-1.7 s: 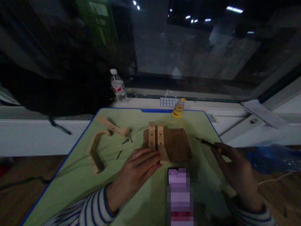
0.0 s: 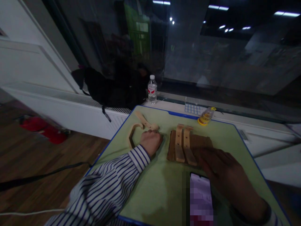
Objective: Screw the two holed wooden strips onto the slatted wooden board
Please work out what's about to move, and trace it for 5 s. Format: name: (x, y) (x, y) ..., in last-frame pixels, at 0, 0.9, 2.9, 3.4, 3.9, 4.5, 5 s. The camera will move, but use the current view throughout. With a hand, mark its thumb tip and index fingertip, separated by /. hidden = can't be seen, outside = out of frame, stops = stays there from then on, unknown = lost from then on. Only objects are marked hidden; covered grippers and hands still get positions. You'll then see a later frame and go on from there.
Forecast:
small dark screw: hidden (174, 135) hidden (186, 145) stops
left hand: (162, 138)/(157, 139) (175, 139)/(174, 140) unknown
right hand: (202, 162)/(198, 154) (204, 155)/(199, 149) (195, 151)/(192, 145) (193, 151)/(188, 146) (192, 149)/(187, 147) (193, 151)/(188, 146) (205, 149)/(200, 141)

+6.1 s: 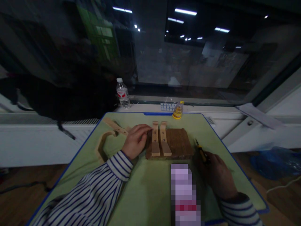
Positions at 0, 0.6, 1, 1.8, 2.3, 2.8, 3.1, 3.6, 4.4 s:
yellow and black screwdriver: (202, 152) (212, 151) (197, 124) (171, 129) stops
left hand: (148, 134)/(153, 129) (154, 138)/(164, 136) (153, 139)/(164, 138) (156, 139)/(165, 139) (156, 139)/(164, 139) (156, 139)/(164, 140) (156, 139)/(165, 140) (156, 139)/(165, 140) (154, 139)/(164, 136)
right hand: (200, 161)/(204, 154) (210, 153)/(213, 150) (195, 125)/(200, 114) (169, 131)/(169, 123) (169, 132)/(168, 123) stops

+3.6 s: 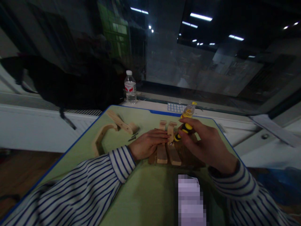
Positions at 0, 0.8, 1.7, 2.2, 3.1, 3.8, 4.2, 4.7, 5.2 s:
left hand: (162, 141)/(172, 143) (159, 140)/(171, 139) (180, 137)/(179, 135) (177, 137)/(179, 133) (180, 139)/(178, 135) (180, 138)/(178, 134) (179, 136)/(180, 133) (178, 137)/(177, 134) (176, 137)/(178, 135)
right hand: (181, 135)/(179, 122) (181, 135)/(180, 122) (180, 130)/(178, 115) (179, 131)/(173, 116) (179, 131)/(173, 119) (179, 132)/(173, 119) (179, 132)/(173, 117) stops

